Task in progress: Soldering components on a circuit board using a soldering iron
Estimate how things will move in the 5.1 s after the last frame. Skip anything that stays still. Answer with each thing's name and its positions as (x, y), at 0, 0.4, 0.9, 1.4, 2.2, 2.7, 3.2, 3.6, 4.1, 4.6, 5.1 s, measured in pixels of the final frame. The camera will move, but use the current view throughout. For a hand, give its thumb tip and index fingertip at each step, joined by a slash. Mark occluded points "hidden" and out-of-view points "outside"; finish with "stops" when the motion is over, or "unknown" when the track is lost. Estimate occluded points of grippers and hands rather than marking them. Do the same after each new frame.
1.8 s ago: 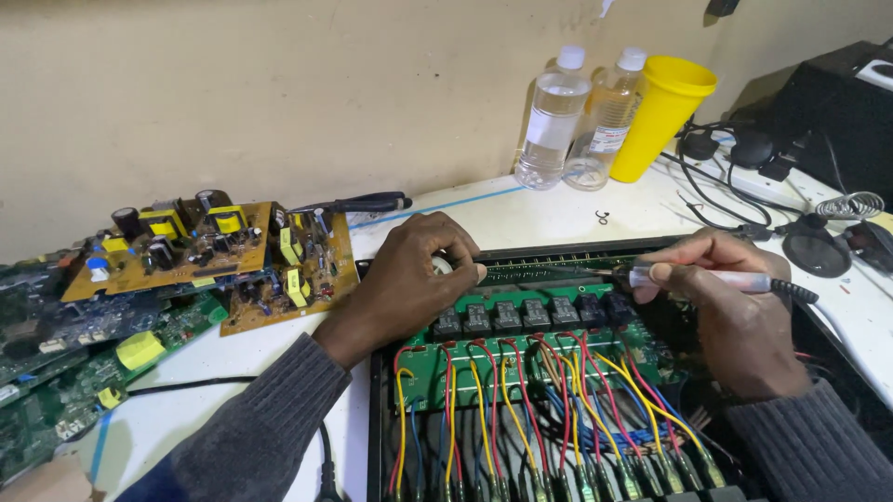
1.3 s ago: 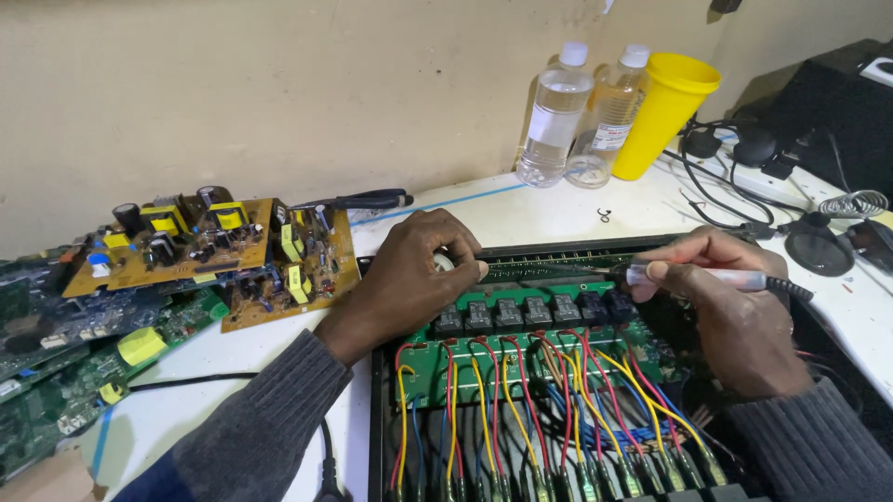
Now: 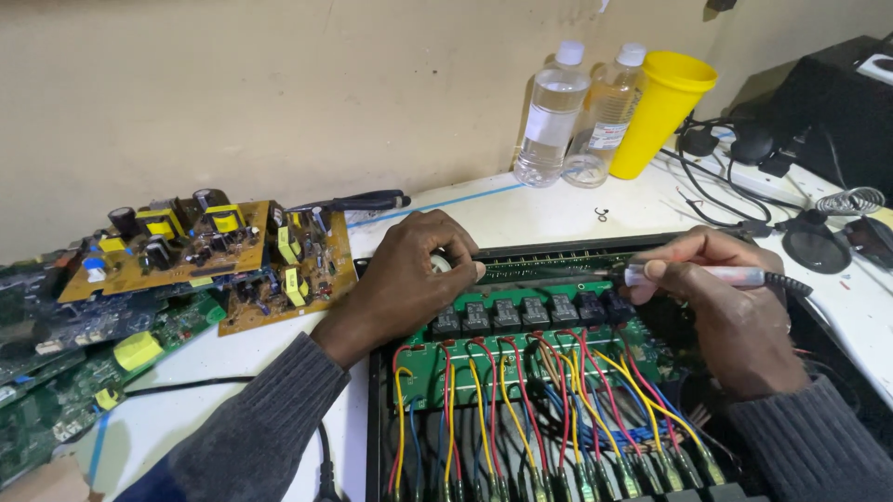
small white spool of solder wire: (440, 262) (439, 263) (439, 261) (476, 267) stops
left hand: (477, 268)/(463, 282) (476, 268)/(462, 281) (487, 260)/(470, 277) (517, 268)/(498, 283) (511, 256)/(495, 273) stops
right hand: (650, 266)/(656, 276) (650, 262)/(655, 273) (652, 257)/(660, 273) (653, 261)/(655, 274) (663, 261)/(665, 274) (660, 260)/(664, 272) (669, 262)/(675, 273) (661, 263)/(669, 277) (658, 262)/(666, 272) stops

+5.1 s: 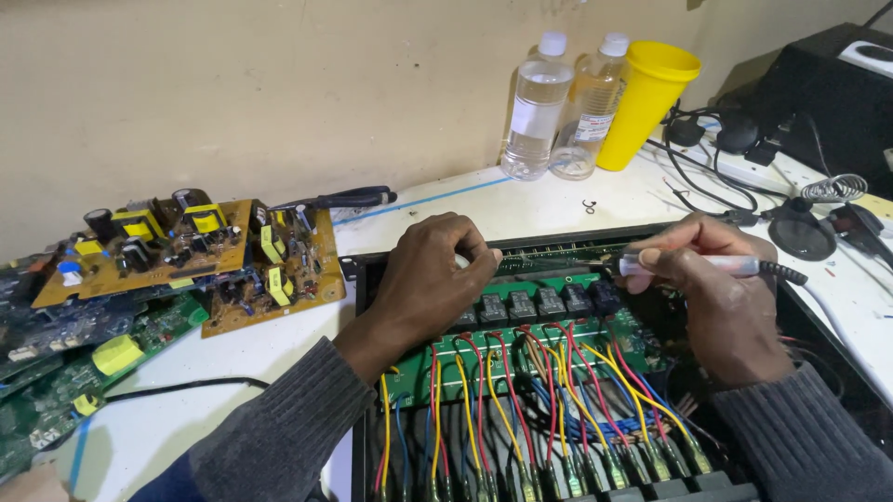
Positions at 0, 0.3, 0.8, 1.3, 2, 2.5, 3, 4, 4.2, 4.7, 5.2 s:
soldering iron with translucent handle: (682, 264) (684, 263) (690, 261) (774, 223) (694, 259) (689, 263) (688, 263) (694, 263) (692, 262) (690, 262) (701, 261)
right hand: (647, 254)/(647, 261) (647, 253)/(655, 264) (651, 254)/(661, 261) (739, 206)/(755, 217) (657, 254)/(657, 253) (651, 257)/(654, 256) (650, 254)/(651, 260) (657, 259)/(666, 261) (658, 256)/(668, 260) (653, 255)/(668, 259) (668, 257)/(667, 258)

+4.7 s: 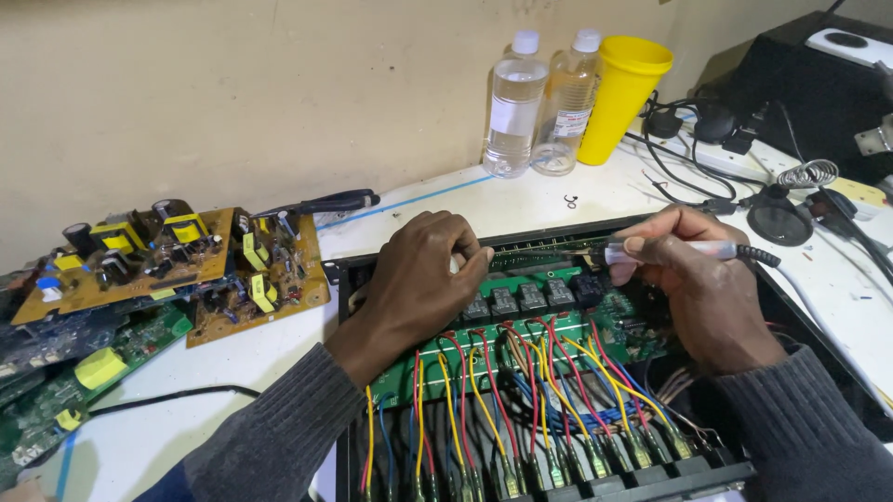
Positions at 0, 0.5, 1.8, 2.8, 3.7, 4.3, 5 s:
soldering iron with translucent handle: (664, 252) (674, 251) (672, 251) (674, 251) (671, 251) (670, 251) (695, 229)
small white spool of solder wire: (455, 264) (449, 258) (467, 257) (467, 253) (465, 256) (466, 256) (435, 228)
left hand: (486, 255)/(468, 267) (487, 248)/(468, 264) (495, 249)/(477, 261) (493, 247)/(477, 259) (492, 249)/(477, 262) (493, 251)/(477, 263) (475, 210)/(460, 230)
right hand: (629, 246)/(643, 249) (643, 248)/(642, 249) (638, 249)/(642, 250) (642, 246)/(641, 248) (637, 246)/(642, 251) (637, 245)/(642, 250) (695, 224)/(689, 228)

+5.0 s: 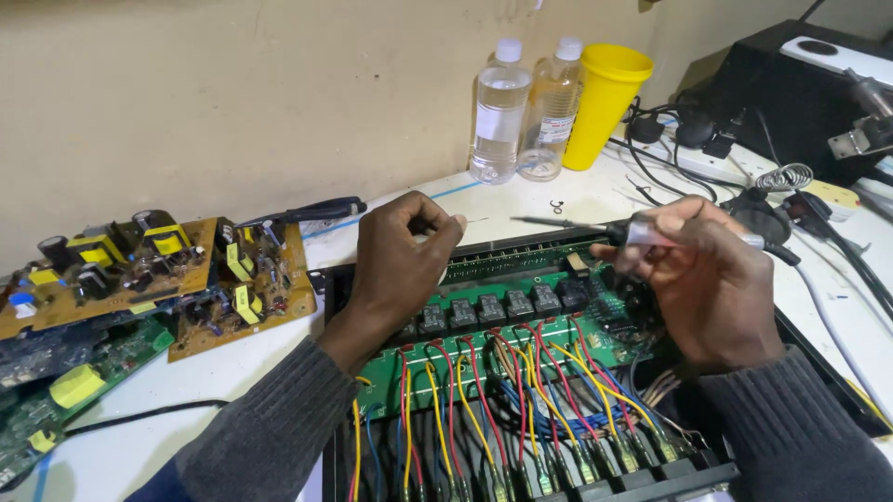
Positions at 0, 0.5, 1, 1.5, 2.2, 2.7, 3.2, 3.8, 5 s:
soldering iron with translucent handle: (675, 236) (663, 251) (678, 250) (665, 264) (658, 264) (658, 263) (654, 254) (671, 265) (666, 266)
small white spool of solder wire: (421, 237) (445, 246) (467, 246) (461, 247) (462, 247) (462, 246) (456, 243) (466, 255) (469, 255)
left hand: (461, 219)/(446, 239) (485, 238)/(463, 252) (494, 245)/(480, 256) (485, 245)/(469, 255) (484, 244)/(470, 254) (486, 245)/(470, 255) (484, 239)/(470, 250) (491, 250)/(476, 260) (492, 250)/(476, 262)
right hand: (675, 231)/(670, 235) (621, 244)/(634, 242) (641, 244)/(649, 247) (632, 261)/(629, 255) (624, 261)/(622, 256) (626, 259)/(624, 256) (617, 246)/(619, 228) (643, 263)/(642, 260) (631, 259)/(639, 259)

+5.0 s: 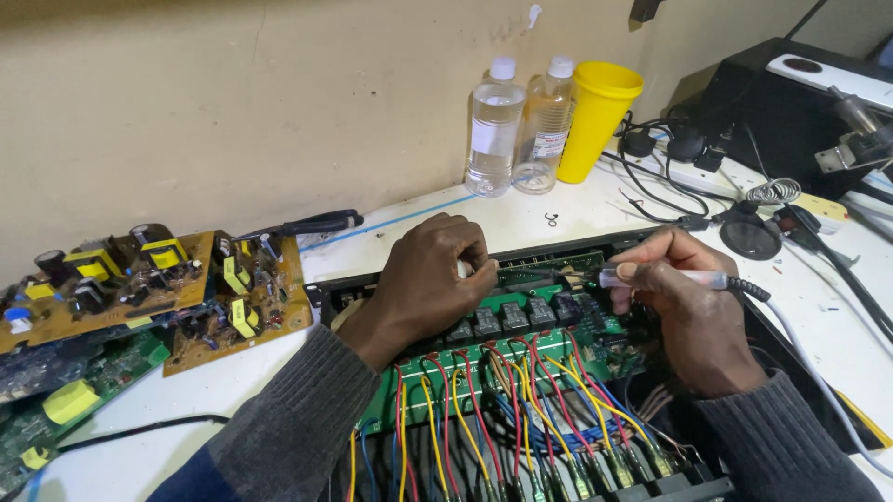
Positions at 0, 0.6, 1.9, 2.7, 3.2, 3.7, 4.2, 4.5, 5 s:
soldering iron with translucent handle: (657, 279) (657, 278) (652, 275) (654, 272) (654, 272) (654, 270) (655, 269) (655, 268) (667, 264)
right hand: (623, 272)/(631, 271) (623, 271)/(632, 275) (616, 259)/(624, 274) (619, 256)/(628, 271) (618, 257)/(627, 266) (620, 252)/(628, 267) (622, 249)/(628, 264) (619, 247)/(629, 266) (637, 246)/(639, 261)

